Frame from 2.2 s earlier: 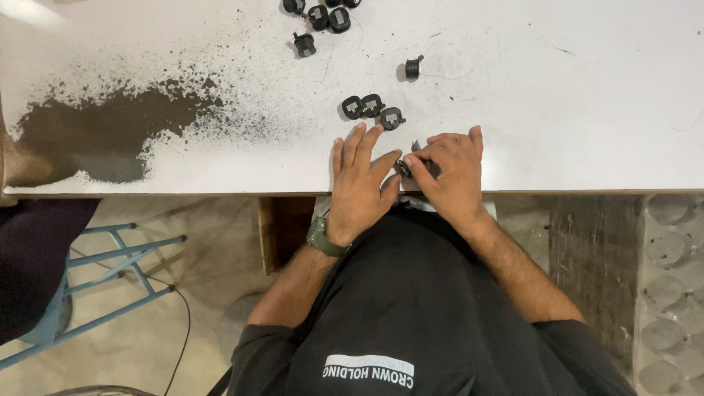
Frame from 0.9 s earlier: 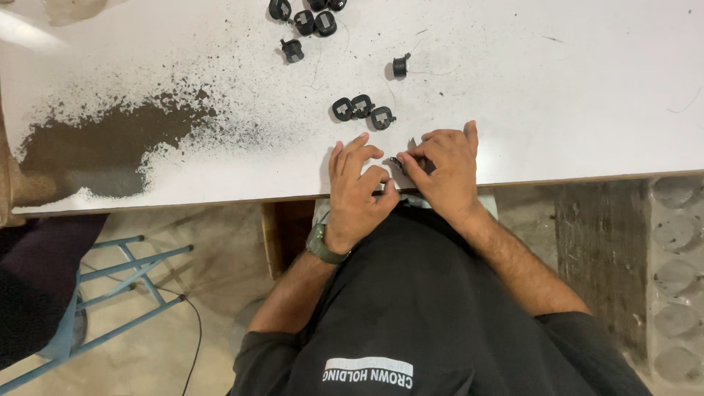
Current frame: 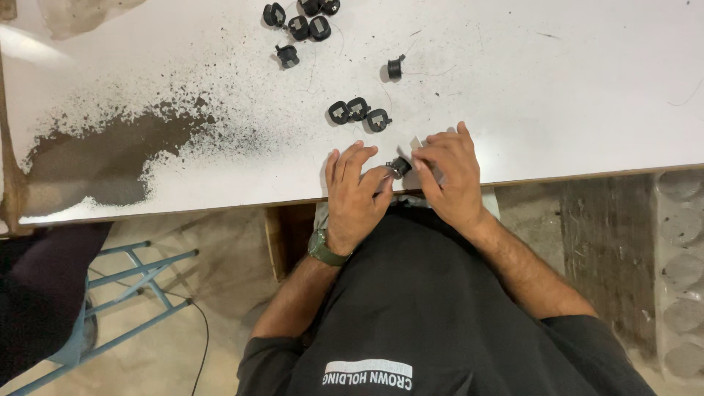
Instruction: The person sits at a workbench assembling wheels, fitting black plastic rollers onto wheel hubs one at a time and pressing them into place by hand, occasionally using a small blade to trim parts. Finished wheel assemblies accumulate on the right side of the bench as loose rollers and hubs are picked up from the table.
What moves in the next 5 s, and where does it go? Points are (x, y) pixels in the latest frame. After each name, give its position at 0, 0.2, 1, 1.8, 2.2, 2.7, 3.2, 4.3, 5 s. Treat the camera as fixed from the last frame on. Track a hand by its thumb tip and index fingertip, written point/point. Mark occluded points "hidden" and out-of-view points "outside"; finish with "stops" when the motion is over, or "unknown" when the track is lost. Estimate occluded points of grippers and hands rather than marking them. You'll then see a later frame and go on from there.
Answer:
small trimming blade: (417, 145) (413, 184) (435, 160) (413, 188) (415, 191) (412, 191) (415, 179) (414, 155) (409, 156)
left hand: (388, 180)/(385, 171) (389, 181)/(386, 172) (391, 182)/(387, 173) (389, 178)/(388, 173) (394, 176)/(391, 170) (387, 178)/(386, 173) (384, 177)/(374, 158) (388, 188)/(390, 179) (388, 175)/(386, 168)
right hand: (418, 162)/(417, 155) (413, 188)/(420, 175) (439, 167)/(442, 154) (409, 190)/(411, 181) (408, 190)/(409, 181) (408, 192)/(406, 187) (419, 187)/(409, 180) (399, 186)/(407, 164) (400, 190)/(404, 167)

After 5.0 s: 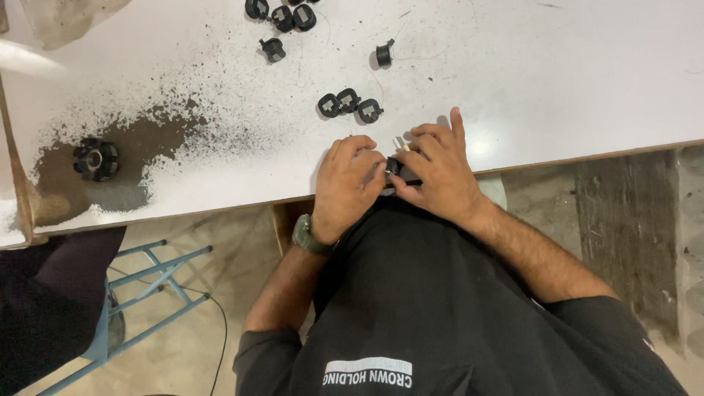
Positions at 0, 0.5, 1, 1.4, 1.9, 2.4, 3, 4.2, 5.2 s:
small trimming blade: (404, 146) (412, 188) (410, 190) (437, 130) (409, 141) (409, 145) (410, 145) (406, 184) (400, 189)
black plastic roller: (393, 167) (395, 165) (395, 164) (441, 88) stops
black plastic roller: (368, 110) (368, 110) (368, 110) (367, 107) (386, 159) (392, 163) (392, 162) (387, 159) (382, 160)
black plastic roller: (348, 100) (348, 100) (348, 100) (354, 80) stops
left hand: (381, 167)/(379, 161) (383, 173)/(377, 172) (386, 176)/(379, 175) (352, 124)/(385, 94) (397, 169)/(379, 153) (387, 163)/(382, 160) (384, 175)/(385, 158) (376, 172)/(374, 167) (373, 172)/(373, 166)
right hand: (396, 181)/(399, 158) (403, 187)/(404, 177) (403, 185)/(399, 179) (445, 146)/(435, 139) (400, 173)/(401, 152) (399, 175)/(401, 154) (399, 177)/(407, 157) (401, 181)/(398, 174) (396, 183)/(392, 179)

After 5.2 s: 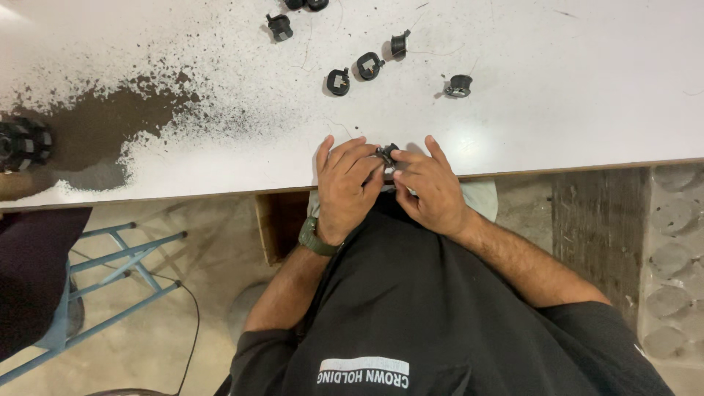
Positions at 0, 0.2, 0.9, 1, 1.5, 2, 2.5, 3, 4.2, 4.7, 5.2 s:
small trimming blade: (405, 186) (404, 185) (410, 138) (408, 139) (406, 139) (406, 140) (408, 181) (434, 144) (420, 136) (418, 137) (413, 173)
black plastic roller: (388, 155) (388, 155) (392, 154) (391, 156) (390, 158) (390, 159) (394, 157) (422, 121) (451, 88) stops
black plastic roller: (338, 81) (338, 81) (338, 81) (338, 81) (338, 81) (338, 81) (338, 81) (338, 81) (398, 151) stops
left hand: (377, 166)/(379, 160) (378, 168)/(380, 160) (376, 164)/(375, 154) (374, 163)/(373, 155) (374, 167)/(374, 159) (375, 161)/(373, 156) (379, 167)/(374, 164) (368, 140)/(357, 123) (383, 163)/(387, 152) (390, 166)/(391, 155) (385, 162)/(385, 152)
right hand: (400, 179)/(399, 176) (400, 177)/(396, 174) (394, 169)/(401, 147) (391, 170)/(400, 150) (392, 173)/(401, 152) (394, 174)/(400, 150) (402, 181)/(402, 171) (427, 142)/(428, 134) (403, 168)/(414, 148) (404, 168)/(414, 150) (407, 173)/(411, 160)

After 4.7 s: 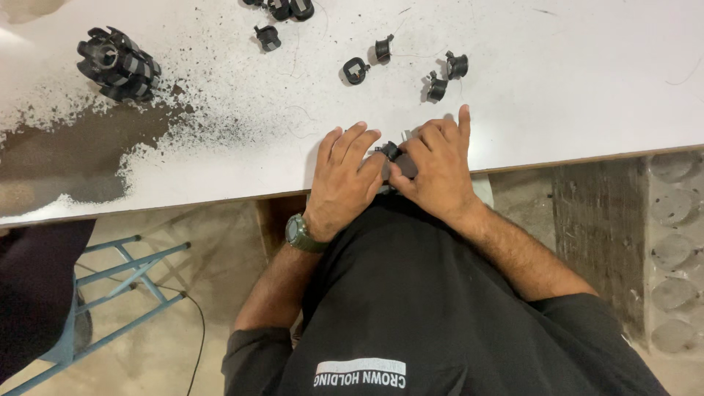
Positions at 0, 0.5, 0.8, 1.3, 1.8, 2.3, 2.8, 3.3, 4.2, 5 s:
small trimming blade: (407, 137) (403, 173) (402, 173) (401, 174) (401, 179) (404, 154) (407, 128) (401, 133) (403, 134) (404, 181)
left hand: (380, 167)/(380, 156) (375, 163)/(375, 153) (373, 165)/(373, 156) (375, 160)/(375, 152) (373, 163)/(372, 159) (372, 165)/(372, 161) (371, 158)/(378, 139) (373, 156)/(371, 145) (370, 156)/(370, 157) (380, 166)/(373, 165)
right hand: (394, 169)/(404, 150) (398, 174)/(400, 160) (396, 171)/(396, 159) (396, 169)/(396, 162) (396, 174)/(396, 174) (394, 168)/(388, 165) (391, 168)/(398, 137) (390, 168)/(396, 145) (395, 170)/(398, 145) (398, 176)/(395, 168)

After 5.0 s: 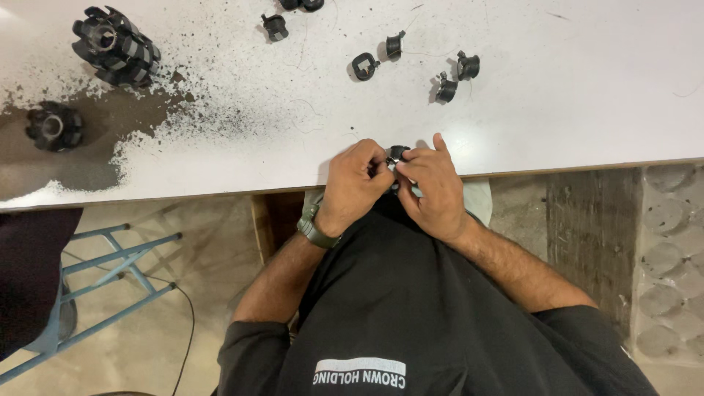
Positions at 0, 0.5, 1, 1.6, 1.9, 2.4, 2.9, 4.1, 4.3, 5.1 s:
small trimming blade: (409, 181) (431, 136) (413, 127) (421, 152) (413, 176) (411, 176) (412, 186) (415, 135) (407, 136) (412, 179)
black plastic roller: (398, 154) (462, 99) stops
black plastic roller: (364, 66) (369, 68) (396, 149) (397, 149) (397, 151) (397, 150) (395, 150) (395, 151) (395, 157) (401, 155)
left hand: (385, 165)/(378, 164) (372, 83)/(370, 47) (384, 161)/(360, 119) (387, 166)/(385, 153) (388, 163)/(386, 156) (389, 165)/(391, 160) (386, 162)/(386, 158) (381, 164)/(383, 156) (383, 161)/(384, 153) (387, 166)/(380, 162)
right hand: (403, 176)/(401, 168) (432, 156)/(421, 146) (396, 163)/(402, 136) (415, 169)/(410, 157) (407, 175)/(407, 163) (405, 174)/(405, 164) (403, 179)/(406, 177) (397, 165)/(406, 147) (397, 173)/(402, 150) (406, 174)/(406, 169)

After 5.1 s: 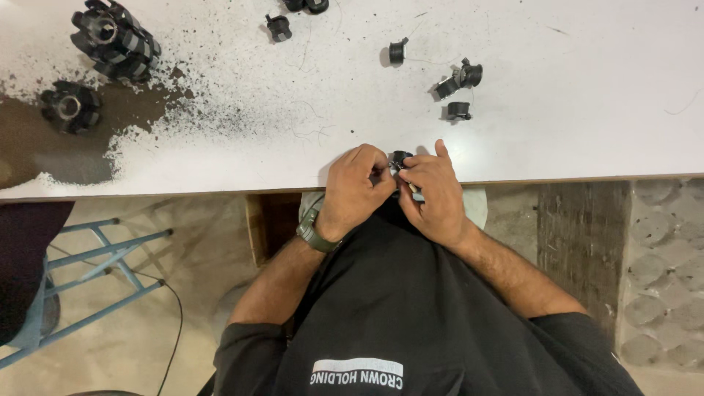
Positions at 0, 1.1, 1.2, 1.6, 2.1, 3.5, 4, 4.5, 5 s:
small trimming blade: (410, 185) (417, 136) (407, 132) (402, 140) (412, 136) (397, 182) (392, 185) (400, 168) (398, 139)
black plastic roller: (400, 161) (445, 114) stops
black plastic roller: (397, 52) (380, 145) (376, 155) (389, 157) (383, 160) (381, 159) (378, 160) (379, 158) (386, 160)
left hand: (386, 171)/(379, 167) (379, 156)/(378, 131) (376, 166)/(376, 145) (374, 164)/(376, 153) (373, 174)/(371, 161) (370, 171)/(369, 166) (370, 172)/(371, 168) (364, 167)/(362, 154) (373, 167)/(376, 159)
right hand: (404, 179)/(405, 174) (405, 169)/(409, 149) (390, 174)/(397, 145) (389, 172)/(397, 150) (391, 178)/(402, 146) (389, 180)/(390, 172) (388, 181)/(387, 180) (403, 177)/(395, 171) (386, 175)/(390, 151)

